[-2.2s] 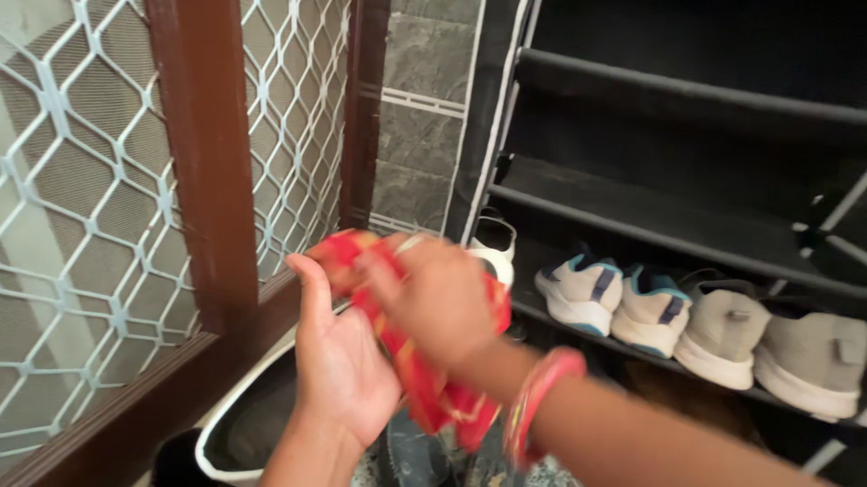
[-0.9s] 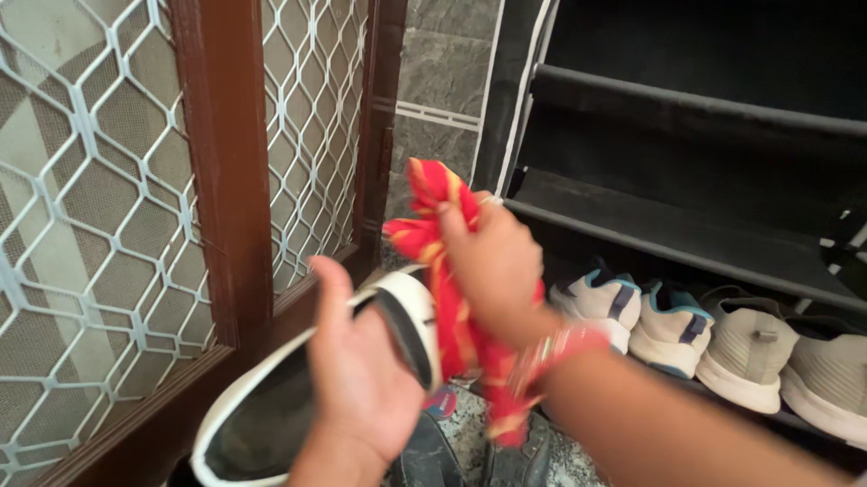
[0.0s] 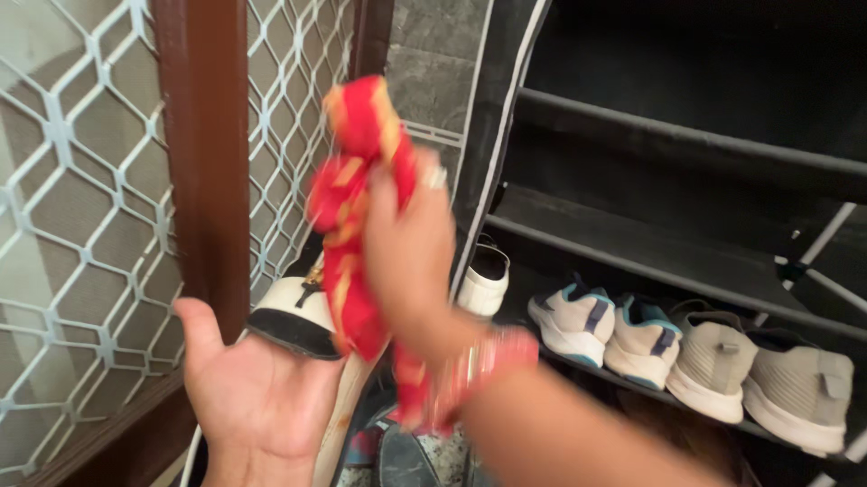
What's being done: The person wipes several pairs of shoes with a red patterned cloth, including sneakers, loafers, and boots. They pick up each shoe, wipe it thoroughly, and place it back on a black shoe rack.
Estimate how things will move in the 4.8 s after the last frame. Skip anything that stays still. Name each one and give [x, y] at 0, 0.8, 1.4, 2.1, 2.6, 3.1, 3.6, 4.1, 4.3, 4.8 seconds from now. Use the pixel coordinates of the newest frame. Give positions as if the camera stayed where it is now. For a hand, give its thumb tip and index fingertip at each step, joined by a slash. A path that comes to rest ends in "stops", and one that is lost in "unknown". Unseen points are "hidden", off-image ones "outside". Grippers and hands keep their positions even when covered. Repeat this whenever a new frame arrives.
red cloth with yellow stripes: [355, 237] [333, 276] [441, 287] [423, 354] [407, 364] [421, 323] [425, 368] [418, 313] [421, 337] [414, 319]
white and black tasseled loafer: [305, 331] [313, 337] [303, 349] [294, 333] [353, 344] [458, 396] [325, 321] [458, 380] [435, 389] [285, 348]
left hand: [173, 292]/[321, 252] [234, 273]/[364, 270] [179, 277]/[333, 270] [398, 339]/[409, 329] [433, 360]/[439, 348] [506, 420]/[499, 397] [409, 342]/[407, 329] [496, 405]/[489, 385] [482, 413]/[474, 396] [362, 310]/[372, 289]
right hand: [378, 171]/[390, 149] [342, 290]/[346, 258] [438, 256]/[436, 240] [338, 272]/[347, 249] [392, 297]/[393, 270] [367, 247]/[376, 216] [421, 328]/[415, 300] [375, 230]/[378, 205] [375, 263]/[376, 231] [438, 320]/[398, 285]

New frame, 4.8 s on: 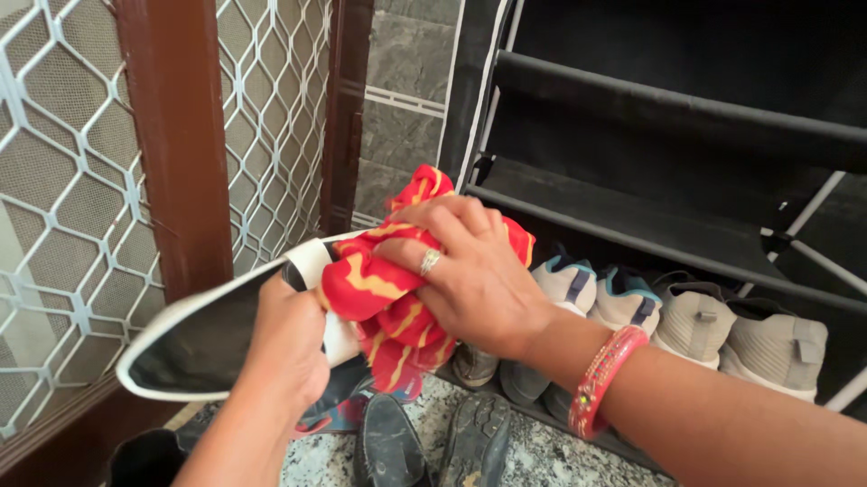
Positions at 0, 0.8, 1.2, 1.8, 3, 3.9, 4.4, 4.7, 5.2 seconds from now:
red cloth with yellow stripes: [396, 281] [361, 206] [372, 246] [357, 312] [369, 261] [433, 242] [338, 273] [360, 304] [346, 324]
white and black tasseled loafer: [264, 311] [283, 337] [347, 321] [295, 307] [374, 346] [369, 339] [348, 405] [359, 378] [288, 306]
left hand: [345, 274]/[355, 253] [205, 237]/[282, 227] [235, 232]/[381, 226] [217, 221]/[326, 220] [296, 235]/[390, 267] [349, 243]/[381, 265] [276, 268]/[315, 258] [278, 255]/[343, 252] [228, 272]/[297, 275]
right hand: [421, 283]/[377, 245] [264, 272]/[261, 223] [361, 199]/[376, 187] [332, 262]/[379, 240] [364, 255]/[392, 253] [397, 213]/[411, 196] [301, 343]/[285, 283] [292, 256]/[336, 259] [322, 414]/[298, 361]

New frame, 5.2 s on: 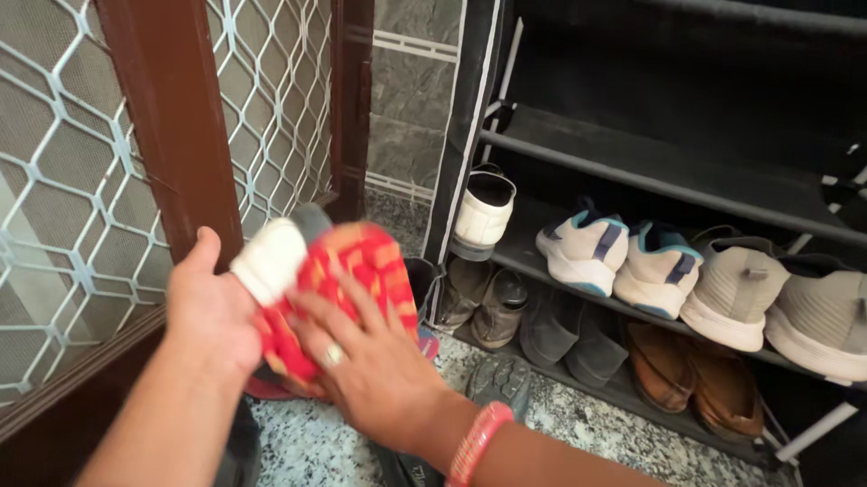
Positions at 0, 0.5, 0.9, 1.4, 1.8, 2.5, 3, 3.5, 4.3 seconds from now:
red cloth with yellow stripes: [345, 284] [307, 241] [380, 378] [294, 300] [412, 419] [455, 407] [470, 254] [463, 417] [454, 393]
white and black tasseled loafer: [284, 268] [324, 370] [316, 296] [326, 359] [335, 302] [380, 306] [412, 367] [402, 406] [401, 424]
left hand: [216, 232]/[292, 235] [251, 231]/[273, 223] [234, 253]/[254, 244] [256, 246]/[276, 243] [255, 248]/[272, 242] [319, 242]/[339, 236] [312, 229]/[379, 232] [405, 267]/[453, 327] [346, 307]/[363, 322]
right hand: [325, 380]/[294, 324] [278, 273]/[247, 235] [382, 460]/[345, 442] [283, 282]/[251, 261] [431, 400]/[415, 378] [470, 359]/[448, 334] [349, 267]/[362, 246] [400, 326]/[397, 335] [441, 318]/[453, 314]

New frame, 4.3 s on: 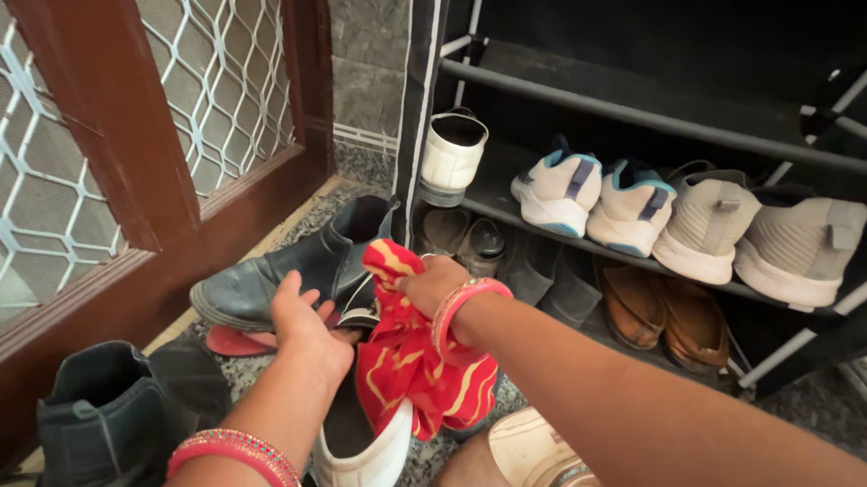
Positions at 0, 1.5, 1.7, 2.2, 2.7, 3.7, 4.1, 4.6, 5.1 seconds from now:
red cloth with yellow stripes: [413, 352] [375, 268] [301, 251] [389, 334] [426, 314] [265, 159] [340, 142] [360, 189] [376, 303]
white and black tasseled loafer: [359, 386] [306, 296] [317, 359] [338, 338] [366, 339] [172, 146] [235, 152] [277, 156] [294, 167]
left hand: [296, 268]/[320, 285] [209, 251]/[261, 263] [263, 233]/[316, 237] [291, 251]/[304, 284] [382, 300]/[384, 316] [115, 170]/[227, 158] [161, 162]/[291, 166] [221, 162]/[312, 188] [226, 168]/[286, 168]
right hand: [397, 276]/[413, 272] [391, 183]/[374, 157] [340, 201]/[330, 146] [366, 407]/[335, 392] [394, 342]/[376, 312] [236, 244]/[197, 150] [261, 202]/[265, 159] [355, 306]/[337, 275] [370, 286]/[326, 274]

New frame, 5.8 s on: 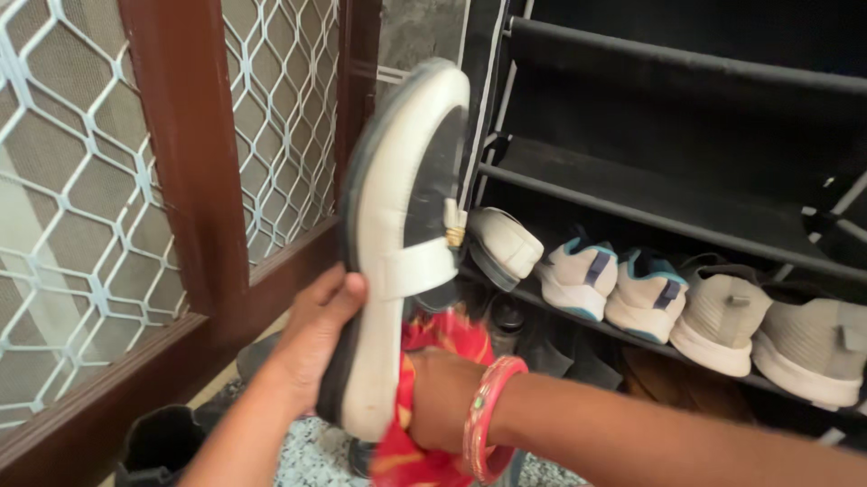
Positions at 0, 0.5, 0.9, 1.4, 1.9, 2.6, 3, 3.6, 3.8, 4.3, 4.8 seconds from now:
red cloth with yellow stripes: [427, 372] [536, 332] [528, 310] [490, 415] [479, 419] [569, 356] [551, 442] [529, 426] [556, 440] [560, 406] [599, 427]
white and black tasseled loafer: [400, 257] [390, 284] [425, 337] [420, 420] [410, 426] [452, 390] [448, 476] [452, 465] [453, 473] [439, 350] [493, 258]
left hand: [354, 273]/[380, 269] [366, 291]/[380, 271] [395, 334]/[420, 318] [368, 296]/[386, 299] [360, 294]/[375, 302] [368, 303]/[378, 311] [362, 305]/[378, 315] [358, 309]/[374, 320] [366, 303]/[382, 315] [313, 248]/[336, 253] [244, 165]/[268, 201]
right hand: [406, 416]/[369, 385] [499, 284]/[519, 287] [438, 201]/[448, 199] [425, 344]/[478, 292] [422, 352]/[456, 294] [470, 273]/[490, 256] [456, 390]/[484, 313] [450, 402]/[462, 317] [454, 408]/[467, 340] [508, 323]/[525, 295] [581, 308]/[616, 241]

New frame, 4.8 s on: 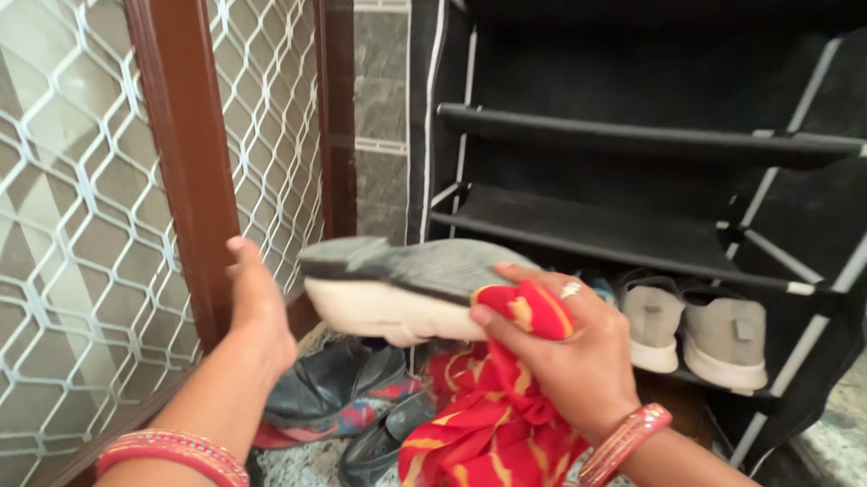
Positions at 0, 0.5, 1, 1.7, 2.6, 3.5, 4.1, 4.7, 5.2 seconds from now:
red cloth with yellow stripes: [494, 399] [556, 350] [623, 272] [685, 299] [667, 314] [617, 324] [510, 341] [507, 367] [482, 358]
white and black tasseled loafer: [413, 288] [454, 225] [471, 160] [484, 239] [556, 255] [547, 254] [496, 242] [493, 259] [494, 257]
white and black tasseled loafer: [457, 279] [457, 279] [457, 279] hidden [467, 268] [450, 265] stops
left hand: [242, 239]/[263, 264] [335, 173]/[328, 142] [384, 152]/[367, 149] [441, 184]/[457, 269] [466, 284]/[465, 241] [442, 285]/[437, 260] [441, 278]/[439, 250] [437, 282]/[431, 257] [435, 281]/[431, 258]
right hand: [475, 317]/[497, 268] [582, 229]/[577, 211] [633, 132]/[624, 153] [619, 286]/[576, 206] [579, 282]/[573, 239] [571, 315]/[569, 273] [475, 290]/[491, 259] [467, 302]/[484, 274] [467, 290]/[480, 273]

